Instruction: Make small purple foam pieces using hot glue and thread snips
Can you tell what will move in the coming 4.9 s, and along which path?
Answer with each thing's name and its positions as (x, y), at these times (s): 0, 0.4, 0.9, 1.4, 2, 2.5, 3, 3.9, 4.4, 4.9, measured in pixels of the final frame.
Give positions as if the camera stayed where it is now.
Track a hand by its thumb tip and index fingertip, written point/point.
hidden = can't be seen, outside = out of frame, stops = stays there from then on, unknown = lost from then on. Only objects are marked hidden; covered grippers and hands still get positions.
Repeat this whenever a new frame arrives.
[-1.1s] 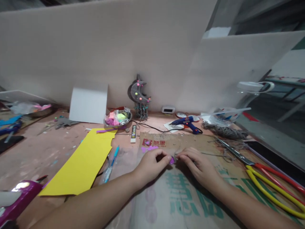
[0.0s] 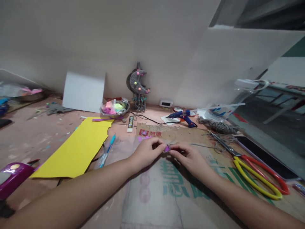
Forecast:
small metal thread snips: (173, 148) (173, 148) (176, 146) (187, 132) (175, 146) (173, 146) (174, 147) (184, 147) stops
right hand: (171, 150)/(167, 151) (177, 144)/(175, 150) (180, 147)/(175, 146) (191, 136)/(184, 133) (177, 150)/(172, 144) (175, 150)/(172, 148) (175, 150)/(171, 149) (173, 148)/(172, 143) (172, 148)/(172, 150) (174, 148)/(170, 146)

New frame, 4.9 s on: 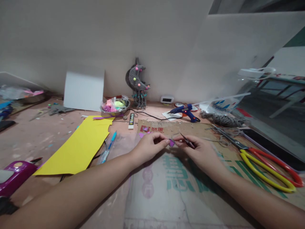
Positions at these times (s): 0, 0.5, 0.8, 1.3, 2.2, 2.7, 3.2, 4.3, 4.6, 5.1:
small round purple foam piece: (172, 143) (172, 143) (170, 142) (170, 144) (171, 144) (168, 142) (168, 141) (147, 148) (141, 150) (139, 145)
small metal thread snips: (188, 141) (186, 144) (192, 142) (189, 147) (189, 148) (179, 141) (176, 142) (177, 139) (172, 142) hidden
left hand: (169, 141)/(169, 144) (169, 141)/(169, 144) (169, 140)/(169, 144) (169, 141)/(169, 145) (171, 142)/(169, 146) (172, 138)/(166, 145) (171, 139)/(166, 145) (176, 152)/(175, 152) (181, 168)/(175, 166) (179, 174)/(171, 171)
right hand: (177, 142)/(173, 141) (176, 142)/(174, 146) (181, 141)/(180, 143) (179, 145)/(173, 143) (177, 146)/(174, 145) (181, 145)/(175, 138) (178, 146)/(174, 140) (178, 142)/(173, 133) (181, 143)/(174, 139) (140, 153)/(141, 155)

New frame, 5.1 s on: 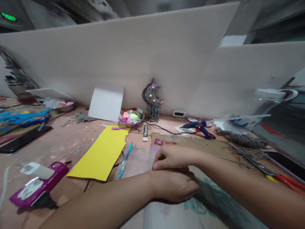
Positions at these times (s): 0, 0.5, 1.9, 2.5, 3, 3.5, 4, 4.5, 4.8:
small round purple foam piece: (154, 159) (152, 155) (185, 156) (183, 154) (182, 155) (188, 160) (185, 159) stops
small metal thread snips: hidden hidden (192, 159) (189, 156) (212, 154) (206, 165) (202, 163) (193, 159) (192, 159)
left hand: (196, 194)/(187, 190) (197, 188)/(193, 185) (186, 152)/(184, 159) (184, 150)/(181, 157) (183, 150)/(181, 158) (187, 157)/(187, 166) (186, 157)/(184, 161) stops
right hand: (157, 168)/(157, 169) (153, 144)/(153, 151) (198, 155)/(198, 159) (199, 161)/(189, 157) (199, 157)/(195, 144) (193, 162)/(190, 162) (193, 161)/(189, 157) (197, 161)/(190, 155) (195, 162)/(188, 155)

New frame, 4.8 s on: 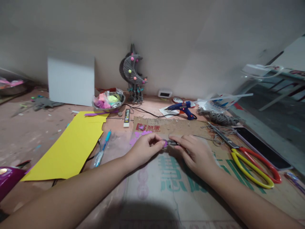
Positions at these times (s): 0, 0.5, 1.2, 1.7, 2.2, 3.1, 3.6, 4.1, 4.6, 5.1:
small metal thread snips: (173, 143) (172, 143) (173, 142) (174, 140) (172, 143) (174, 141) (172, 142) (177, 137) (178, 147) (184, 140)
right hand: (176, 146)/(169, 138) (176, 146)/(169, 140) (176, 146)/(170, 140) (178, 144)/(172, 138) (176, 147)/(170, 139) (177, 145)/(172, 140) (176, 146)/(171, 140) (178, 141)/(175, 135) (169, 146)/(168, 148) (176, 139)/(175, 143)

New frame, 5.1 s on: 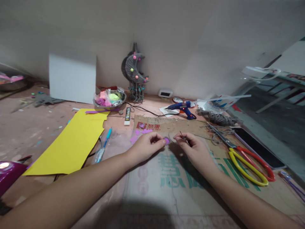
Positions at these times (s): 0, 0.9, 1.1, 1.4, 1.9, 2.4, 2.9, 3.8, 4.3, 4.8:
small round purple foam piece: (166, 141) (169, 146) (169, 146) (166, 142) (165, 140) (165, 140) (165, 140) (164, 140) (162, 136) (166, 138)
small metal thread snips: (184, 138) (180, 146) (179, 147) (178, 138) (175, 142) (174, 142) (175, 141) (176, 139) stops
left hand: (168, 141)/(164, 145) (167, 149)/(166, 151) (167, 147)/(166, 150) (166, 142)/(163, 145) (165, 140)/(161, 144) (166, 140)/(162, 144) (165, 139)/(161, 143) (166, 140)/(161, 144) (165, 135)/(161, 139) (166, 141)/(163, 143)
right hand: (177, 138)/(175, 141) (170, 146)/(170, 148) (172, 146)/(169, 147) (179, 141)/(175, 136) (177, 144)/(173, 141) (176, 145)/(173, 142) (177, 144)/(173, 140) (178, 142)/(173, 139) (179, 143)/(176, 135) (168, 140)/(167, 143)

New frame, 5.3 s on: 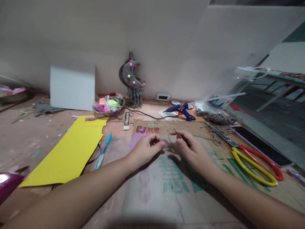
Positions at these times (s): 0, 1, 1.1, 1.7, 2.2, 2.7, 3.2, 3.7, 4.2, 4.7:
small metal thread snips: (180, 136) (173, 143) (173, 143) (176, 141) (173, 145) stops
right hand: (176, 139)/(171, 136) (177, 147)/(173, 142) (177, 147)/(173, 143) (179, 145)/(174, 140) (177, 149)/(173, 142) stops

